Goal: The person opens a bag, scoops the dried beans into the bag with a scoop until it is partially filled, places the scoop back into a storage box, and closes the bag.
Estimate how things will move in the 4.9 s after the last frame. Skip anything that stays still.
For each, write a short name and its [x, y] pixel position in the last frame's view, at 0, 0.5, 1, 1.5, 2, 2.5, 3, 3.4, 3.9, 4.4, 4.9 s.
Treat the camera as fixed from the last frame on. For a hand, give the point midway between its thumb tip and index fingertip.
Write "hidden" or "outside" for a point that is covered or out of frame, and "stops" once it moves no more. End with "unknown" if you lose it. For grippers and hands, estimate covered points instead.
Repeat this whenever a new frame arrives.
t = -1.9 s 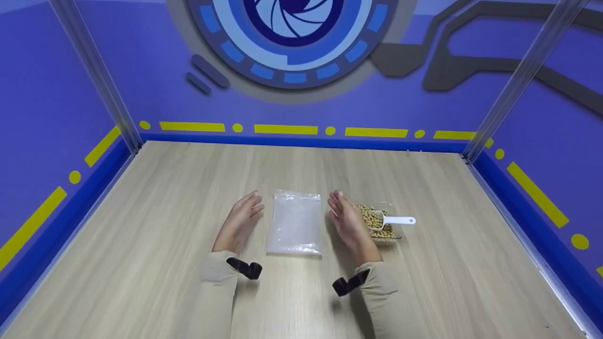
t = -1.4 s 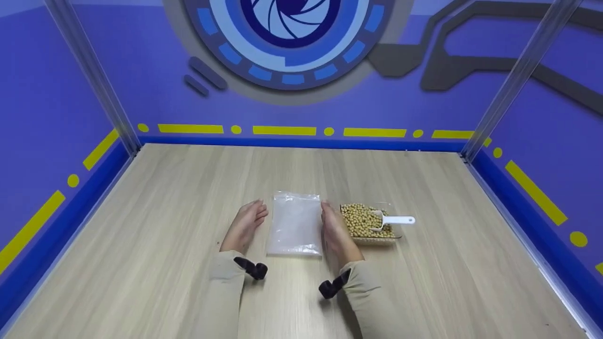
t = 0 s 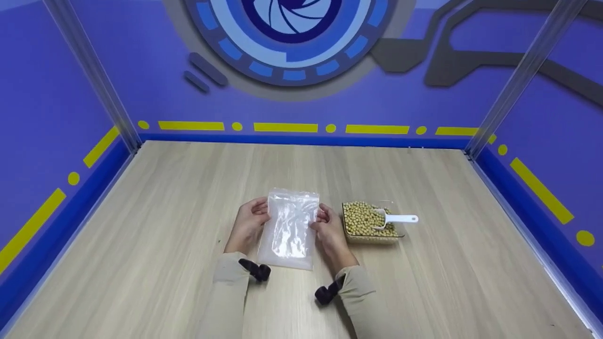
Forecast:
left hand: [272, 212] [275, 199] [283, 194] [289, 195] [291, 193] [304, 203] [310, 210] [310, 212] stops
right hand: [319, 219] [319, 213] [330, 198] [325, 209] [322, 216] [321, 212] [314, 215] stops

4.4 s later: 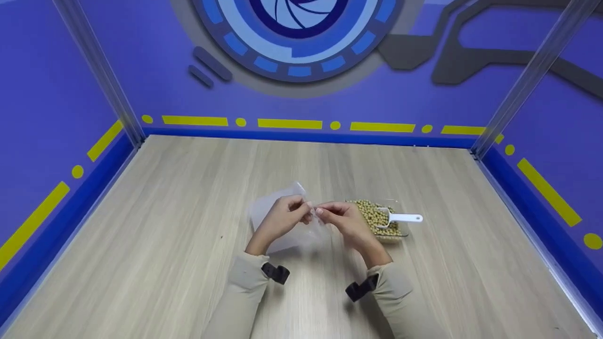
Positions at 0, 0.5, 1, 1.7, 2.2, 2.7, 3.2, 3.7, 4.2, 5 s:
left hand: [314, 214] [315, 213] [313, 216] [314, 220] [311, 220] [311, 221] [310, 222] [309, 224] [309, 227] [309, 231]
right hand: [319, 214] [320, 214] [319, 216] [320, 217] [321, 217] [321, 216] [323, 214] [324, 213] [326, 211] [332, 206]

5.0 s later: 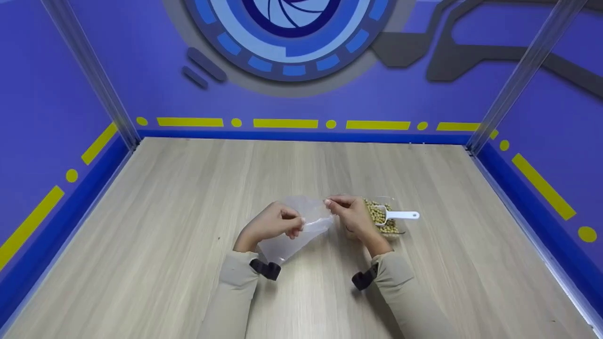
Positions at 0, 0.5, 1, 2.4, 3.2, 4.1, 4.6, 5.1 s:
clear plastic zip bag: [292, 233] [292, 230] [293, 216] [298, 227] [296, 235] [296, 238] stops
left hand: [306, 230] [305, 232] [299, 230] [305, 201] [310, 213] [309, 216] stops
right hand: [329, 205] [332, 202] [332, 202] [328, 211] [326, 209] [328, 211] [347, 202] [381, 206]

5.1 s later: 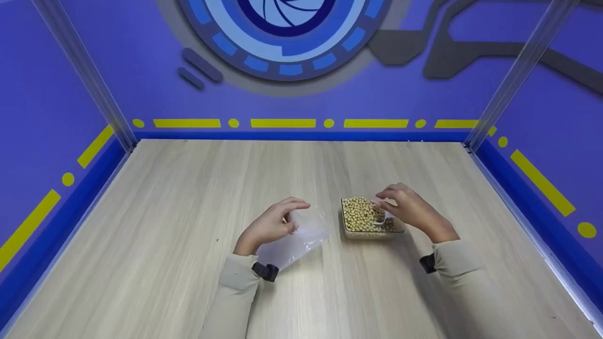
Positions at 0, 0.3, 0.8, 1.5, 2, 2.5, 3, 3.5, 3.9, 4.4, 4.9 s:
right hand: [379, 205] [390, 215] [390, 222] [389, 222] [390, 218] stops

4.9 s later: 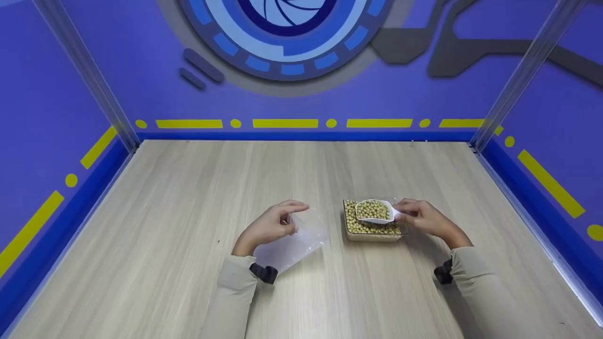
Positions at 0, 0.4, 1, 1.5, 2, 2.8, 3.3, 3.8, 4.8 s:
white plastic scoop: [381, 212] [381, 210] [370, 205] [354, 208] [340, 214] [338, 216] stops
right hand: [394, 217] [396, 214] [384, 210] [368, 211] [356, 216] stops

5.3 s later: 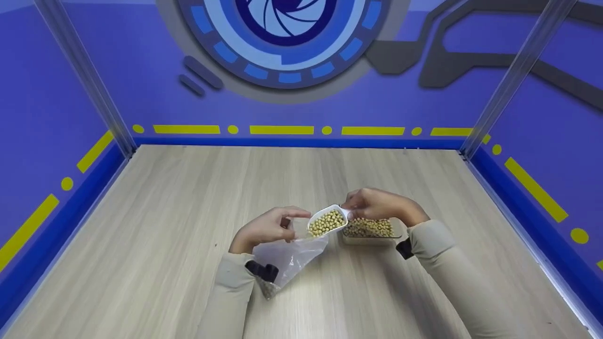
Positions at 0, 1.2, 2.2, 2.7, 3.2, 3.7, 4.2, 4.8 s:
white plastic scoop: [333, 220] [332, 220] [333, 218] [347, 209] [377, 207] [394, 209] [395, 213] [393, 217]
right hand: [348, 221] [348, 219] [349, 217] [363, 211] [392, 208] [407, 209] stops

